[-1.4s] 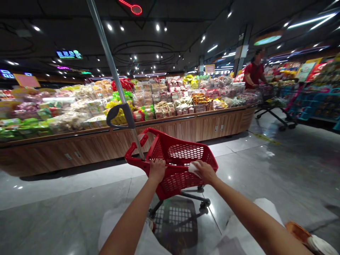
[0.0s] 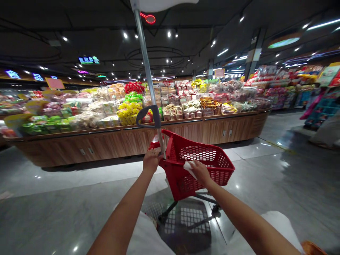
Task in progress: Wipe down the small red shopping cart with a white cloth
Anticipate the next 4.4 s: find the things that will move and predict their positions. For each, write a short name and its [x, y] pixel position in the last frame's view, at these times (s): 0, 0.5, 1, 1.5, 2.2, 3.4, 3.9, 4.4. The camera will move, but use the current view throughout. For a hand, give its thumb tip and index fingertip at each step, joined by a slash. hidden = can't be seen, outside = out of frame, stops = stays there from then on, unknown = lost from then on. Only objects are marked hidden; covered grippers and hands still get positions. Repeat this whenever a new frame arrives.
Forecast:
small red shopping cart: [194, 164] [200, 161] [205, 155] [204, 152] [198, 156] [182, 157] stops
white cloth: [189, 168] [179, 162] [200, 155] [202, 156] [212, 159] [201, 147] stops
left hand: [162, 155]/[160, 151] [176, 155]/[172, 153] [194, 158]/[191, 151] [181, 147]/[184, 143] [192, 151]/[193, 151] [178, 153]/[178, 149] [178, 153]/[177, 150] [181, 152]/[179, 150]
right hand: [189, 167]/[186, 161] [180, 161]/[179, 154] [197, 160]/[194, 154] [191, 155]/[190, 152] [210, 158]/[210, 157] [198, 149]/[196, 148] unknown

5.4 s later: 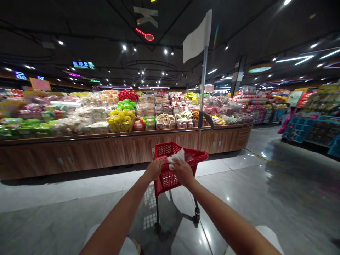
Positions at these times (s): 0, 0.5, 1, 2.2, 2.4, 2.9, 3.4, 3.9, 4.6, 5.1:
small red shopping cart: [174, 166] [174, 162] [174, 169] [178, 176] [179, 178] [179, 179] [181, 177] [180, 179] [183, 179] [185, 178]
white cloth: [176, 158] [188, 158] [203, 162] [191, 176] [204, 173] [178, 182] [178, 181] [206, 174] [200, 178] [177, 184]
left hand: [163, 162]/[167, 162] [184, 171]/[178, 158] [184, 177]/[182, 166] [164, 183]/[163, 185] [164, 183]/[164, 186] [162, 185]/[162, 187] [165, 185]/[165, 185] [163, 186]/[165, 185] [167, 187]/[169, 188] [169, 191]/[171, 187]
right hand: [175, 166]/[170, 164] [185, 164]/[182, 164] [197, 168]/[194, 167] [192, 177]/[189, 175] [201, 173]/[201, 171] [183, 182]/[179, 181] [181, 182]/[180, 181] [207, 176]/[202, 171] [203, 179]/[196, 177] [179, 185]/[177, 184]

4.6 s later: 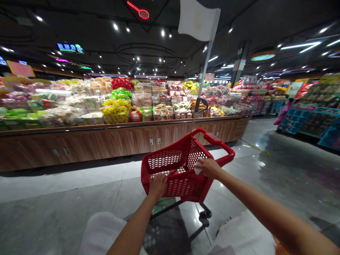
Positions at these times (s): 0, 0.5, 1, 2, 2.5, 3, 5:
small red shopping cart: [181, 170] [183, 169] [179, 171] [182, 172] [184, 173] [188, 169] [178, 161]
white cloth: [198, 169] [175, 175] [207, 166] [207, 166] [191, 177] [214, 161] [180, 187]
left hand: [165, 179]/[166, 179] [166, 182]/[168, 178] [161, 182]/[164, 180] [163, 180]/[167, 174] [160, 198]/[166, 176] [169, 195]/[165, 184] [174, 188]/[175, 188]
right hand: [201, 170]/[194, 168] [177, 176]/[175, 175] [211, 168]/[204, 165] [208, 169]/[202, 165] [195, 178]/[187, 175] [212, 165]/[208, 164] [181, 190]/[179, 185]

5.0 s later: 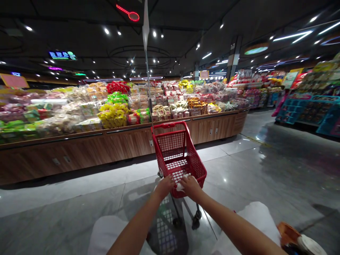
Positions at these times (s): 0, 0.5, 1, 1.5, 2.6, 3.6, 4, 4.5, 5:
small red shopping cart: [178, 159] [174, 161] [172, 163] [172, 162] [173, 167] [173, 168] [173, 169] [174, 167] [178, 167]
white cloth: [181, 185] [195, 180] [184, 191] [190, 172] [182, 174] [192, 172] [177, 175] [199, 174] [190, 174]
left hand: [176, 187]/[177, 186] [166, 176]/[167, 175] [167, 183]/[172, 176] [162, 173]/[163, 163] [167, 179]/[167, 167] [172, 178]/[171, 166] [170, 180]/[169, 168] [173, 177]/[172, 167] [150, 172]/[149, 160]
right hand: [183, 188]/[180, 183] [194, 189]/[189, 181] [184, 196]/[179, 186] [190, 175]/[186, 168] [183, 174]/[183, 172] [193, 174]/[193, 169] [178, 175]/[179, 171] [199, 175]/[197, 171] [192, 174]/[190, 170]

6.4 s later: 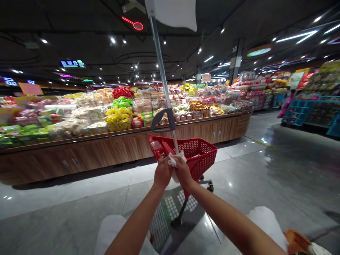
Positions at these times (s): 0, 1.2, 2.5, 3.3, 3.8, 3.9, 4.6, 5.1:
small red shopping cart: [189, 157] [176, 159] [176, 162] [176, 162] [177, 161] [176, 163] [179, 165] [185, 164]
white cloth: [176, 161] [180, 157] [174, 154] [198, 148] [194, 156] [198, 155] [209, 157] [206, 156]
left hand: [171, 164]/[169, 156] [164, 153]/[165, 153] [162, 159]/[164, 160] [174, 164]/[175, 156] [180, 166]/[185, 162] [180, 166]/[184, 161] [177, 169]/[182, 164] [167, 171]/[168, 165]
right hand: [176, 164]/[172, 156] [178, 164]/[178, 151] [170, 162]/[168, 160] [193, 153]/[189, 152] [191, 160]/[189, 157] [197, 156]/[193, 153] [199, 160]/[199, 160] [208, 162]/[204, 154]

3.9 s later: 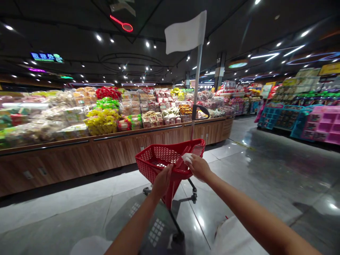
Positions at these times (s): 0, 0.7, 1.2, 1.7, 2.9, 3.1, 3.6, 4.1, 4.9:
small red shopping cart: [166, 168] [168, 170] [174, 168] [180, 170] [185, 170] [184, 170] [177, 166] [173, 166] [165, 168]
white cloth: [187, 159] [198, 161] [195, 159] [187, 171] [167, 185] [168, 185] [181, 178] [171, 192] [159, 194]
left hand: [170, 171]/[173, 165] [167, 174]/[171, 169] [156, 177]/[157, 170] [163, 184]/[165, 182] [157, 193]/[159, 192] [159, 195]/[160, 193] [154, 192]/[163, 186] [152, 197]/[160, 187] [150, 199]/[155, 191]
right hand: [186, 161]/[183, 157] [188, 164]/[188, 164] [197, 166]/[193, 158] [189, 172]/[186, 170] [170, 189]/[163, 184] [171, 189]/[165, 186] [182, 187]/[177, 184] [170, 198]/[168, 190] [161, 189]/[163, 191]

